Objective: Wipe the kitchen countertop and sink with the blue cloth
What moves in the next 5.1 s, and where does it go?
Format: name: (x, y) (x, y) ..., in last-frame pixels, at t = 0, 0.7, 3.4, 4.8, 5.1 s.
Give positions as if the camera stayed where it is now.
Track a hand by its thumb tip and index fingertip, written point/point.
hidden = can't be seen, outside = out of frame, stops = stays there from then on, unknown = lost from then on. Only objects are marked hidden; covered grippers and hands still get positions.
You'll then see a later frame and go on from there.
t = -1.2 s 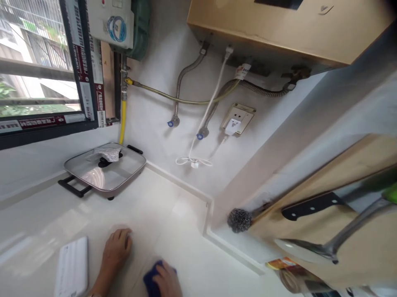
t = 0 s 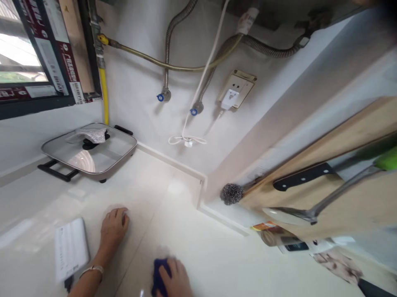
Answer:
blue cloth: (161, 275) (154, 188) (170, 196) (189, 263) outside
left hand: (125, 215)/(126, 210) (123, 216)/(125, 212) (111, 260)/(116, 259) (129, 267)/(131, 258) (130, 268)/(131, 258)
right hand: (156, 291)/(158, 266) (154, 185)/(158, 182) (172, 193)/(174, 188) (188, 264)/(192, 251) outside

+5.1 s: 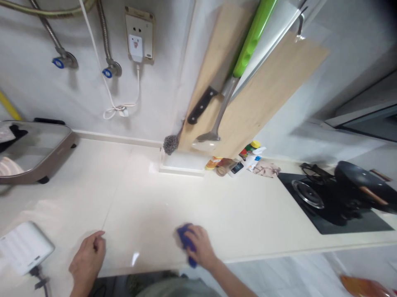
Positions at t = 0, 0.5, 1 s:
blue cloth: (187, 242) (183, 241) (162, 215)
right hand: (190, 249)/(184, 235) (183, 244)/(183, 231) (159, 219)/(160, 208)

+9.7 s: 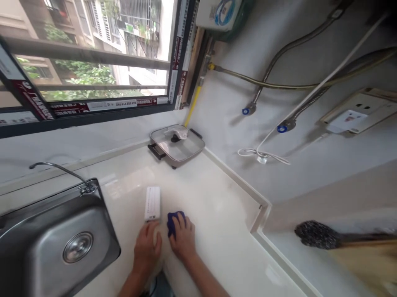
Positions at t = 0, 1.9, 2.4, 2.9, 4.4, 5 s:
blue cloth: (175, 222) (140, 181) (120, 197) (177, 187) (156, 214) (205, 205)
white power bank with black cable: (153, 203) hidden (115, 230) (139, 209) (147, 191) (146, 195)
right hand: (175, 235)/(174, 218) (141, 189)/(138, 179) (120, 209)/(116, 197) (178, 195)/(176, 184) (153, 229)/(150, 211) (207, 212)/(207, 199)

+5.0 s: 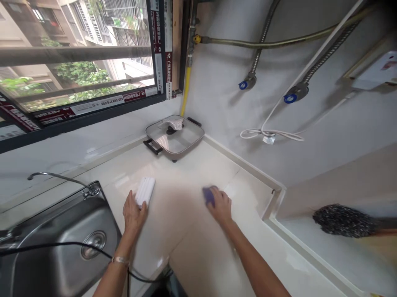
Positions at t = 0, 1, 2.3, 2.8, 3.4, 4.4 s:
blue cloth: (209, 196) (188, 238) (251, 287) (268, 261) (227, 278) (230, 258)
left hand: (144, 202)/(131, 192) (184, 251)/(185, 235) (236, 261)/(233, 257) (239, 229)/(239, 221) outside (206, 253)/(210, 247)
right hand: (212, 203)/(210, 189) (192, 251)/(187, 231) outside/(280, 291) (332, 283)/(305, 256) outside (272, 271)/(266, 258)

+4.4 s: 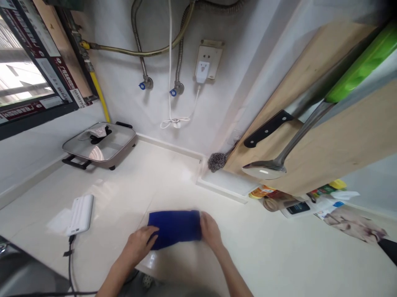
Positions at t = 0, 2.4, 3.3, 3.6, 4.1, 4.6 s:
blue cloth: (175, 228) (177, 172) (135, 189) (157, 216) (188, 204) (171, 187)
left hand: (154, 236)/(159, 229) (182, 175)/(182, 170) (143, 188)/(139, 181) (164, 216)/(160, 205) (196, 208)/(194, 196) (179, 190)/(178, 181)

